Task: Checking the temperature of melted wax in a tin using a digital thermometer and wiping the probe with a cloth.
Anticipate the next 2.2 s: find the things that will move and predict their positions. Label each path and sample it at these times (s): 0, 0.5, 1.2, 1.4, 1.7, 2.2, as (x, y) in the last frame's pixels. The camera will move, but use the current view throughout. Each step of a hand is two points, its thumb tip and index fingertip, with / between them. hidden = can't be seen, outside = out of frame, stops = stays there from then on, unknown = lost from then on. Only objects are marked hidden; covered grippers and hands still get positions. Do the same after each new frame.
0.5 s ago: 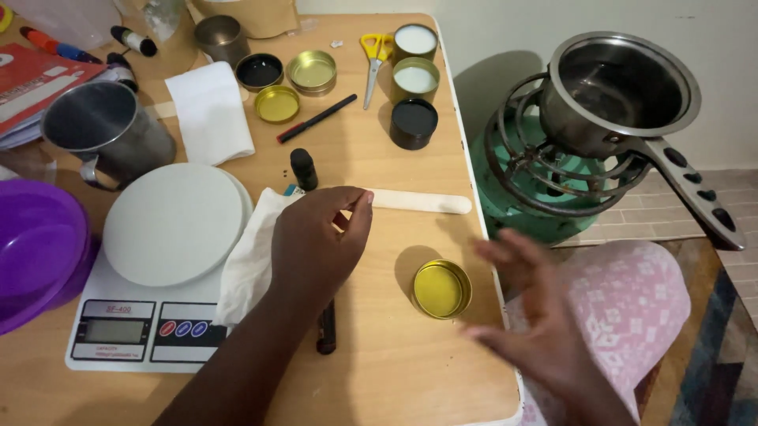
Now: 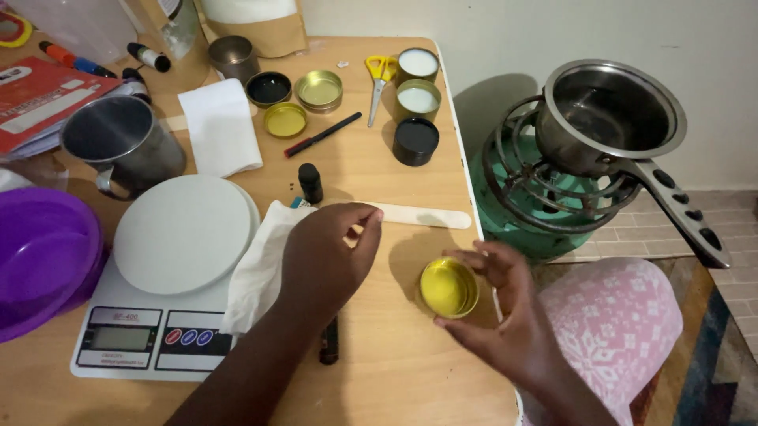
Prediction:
open gold tin of melted wax: (449, 288) (446, 179) (430, 183) stops
flat wooden stick: (409, 215) (401, 223) (406, 239) stops
left hand: (380, 221)/(377, 217) (391, 249)/(392, 230) (395, 243)/(374, 258) (395, 240)/(383, 249) (369, 223)/(385, 211) (354, 216)/(323, 261)
right hand: (436, 325)/(477, 246) (437, 209)/(479, 133) (421, 206)/(453, 142) (426, 206)/(470, 135) (510, 175)/(516, 173) (528, 215)/(553, 191)

